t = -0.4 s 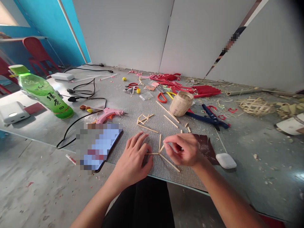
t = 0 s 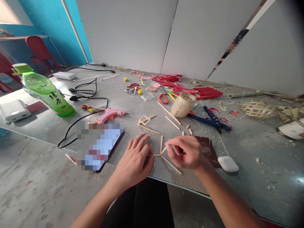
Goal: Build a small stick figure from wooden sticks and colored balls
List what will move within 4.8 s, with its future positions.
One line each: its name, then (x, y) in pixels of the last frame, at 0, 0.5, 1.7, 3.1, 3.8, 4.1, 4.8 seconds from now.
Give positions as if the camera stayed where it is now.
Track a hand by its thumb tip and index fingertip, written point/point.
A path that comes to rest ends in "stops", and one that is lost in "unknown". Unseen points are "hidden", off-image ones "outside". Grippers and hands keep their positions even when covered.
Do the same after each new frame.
right hand: (167, 146)/(168, 147) (167, 147)/(168, 149) (179, 138)/(174, 136) (204, 123)/(202, 120) (168, 159)/(168, 161) stops

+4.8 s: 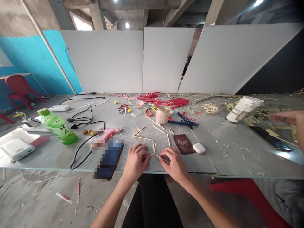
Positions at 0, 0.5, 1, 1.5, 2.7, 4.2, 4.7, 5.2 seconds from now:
glued wooden stick frame with radiating arms: (154, 155) (154, 154) (154, 154) (154, 154) (154, 154) (152, 146) (154, 144) (155, 146)
left hand: (149, 155)/(150, 156) (149, 155)/(149, 156) (149, 155)/(150, 156) (151, 155)/(150, 156) (150, 155)/(150, 156) (148, 150)/(149, 150) (150, 149)/(151, 148) (150, 151)/(152, 149)
right hand: (160, 156)/(160, 158) (160, 156)/(161, 158) (160, 156)/(161, 158) (161, 156)/(161, 158) (160, 156)/(160, 158) (171, 145)/(168, 144) (159, 150)/(157, 149) (156, 149)/(154, 148)

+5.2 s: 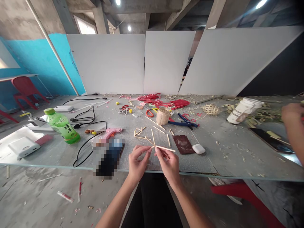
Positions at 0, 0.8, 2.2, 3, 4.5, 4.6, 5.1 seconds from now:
glued wooden stick frame with radiating arms: (155, 146) (153, 150) (154, 166) (159, 181) (162, 191) (162, 190) (160, 176)
left hand: (150, 150)/(152, 148) (151, 153)/(152, 150) (152, 170)/(156, 168) (155, 183)/(159, 180) (155, 191)/(164, 192) (157, 191)/(164, 190) (151, 177)/(156, 169)
right hand: (156, 149)/(154, 148) (155, 151)/(153, 150) (166, 165)/(162, 165) (167, 179)/(166, 184) (169, 187)/(171, 193) (168, 185)/(171, 192) (164, 173)/(166, 179)

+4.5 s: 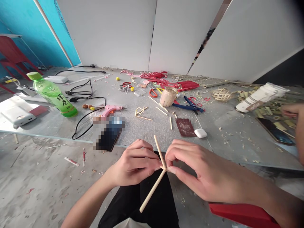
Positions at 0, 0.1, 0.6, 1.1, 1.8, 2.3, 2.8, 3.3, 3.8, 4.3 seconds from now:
glued wooden stick frame with radiating arms: (164, 169) (164, 168) (162, 155) (160, 152) (160, 154) (158, 159) (157, 164) (158, 164) (157, 165) (156, 166)
left hand: (156, 168)/(166, 170) (158, 168)/(166, 168) (152, 155)/(157, 148) (159, 155)/(162, 153) (160, 158)/(163, 157) (160, 164)/(158, 159) (159, 168)/(156, 161) (160, 167)/(155, 161) (161, 169)/(155, 162) (162, 172)/(155, 165)
right hand: (172, 166)/(173, 172) (171, 165)/(173, 171) (167, 153)/(169, 159) (166, 151)/(167, 156) (165, 153)/(165, 159) (164, 157)/(167, 163) (162, 162)/(165, 168) (164, 162)/(165, 167) (164, 162)/(165, 169) (164, 164)/(164, 171)

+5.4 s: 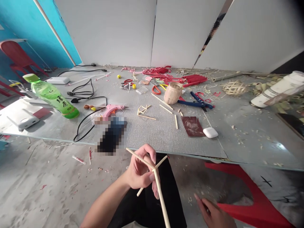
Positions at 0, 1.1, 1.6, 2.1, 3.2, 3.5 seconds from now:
glued wooden stick frame with radiating arms: (155, 168) (154, 155) (170, 150) (175, 153) (157, 154) (153, 149)
left hand: (156, 175)/(152, 164) (158, 160)/(153, 145) (141, 173)/(139, 156) unknown
right hand: (198, 198)/(199, 204) (149, 178)/(146, 178) (161, 169)/(158, 171) (168, 169)/(168, 172) (177, 170)/(175, 169) (180, 154)/(178, 154)

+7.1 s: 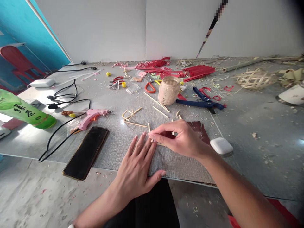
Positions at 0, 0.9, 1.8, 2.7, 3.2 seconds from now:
left hand: (165, 174)/(158, 140) (166, 174)/(158, 140) (166, 173)/(159, 139) (171, 223)/(173, 217) (171, 219)/(173, 212)
right hand: (152, 137)/(148, 136) (155, 129)/(151, 127) (153, 135)/(149, 134) (154, 136)/(152, 131) (153, 135)/(154, 135)

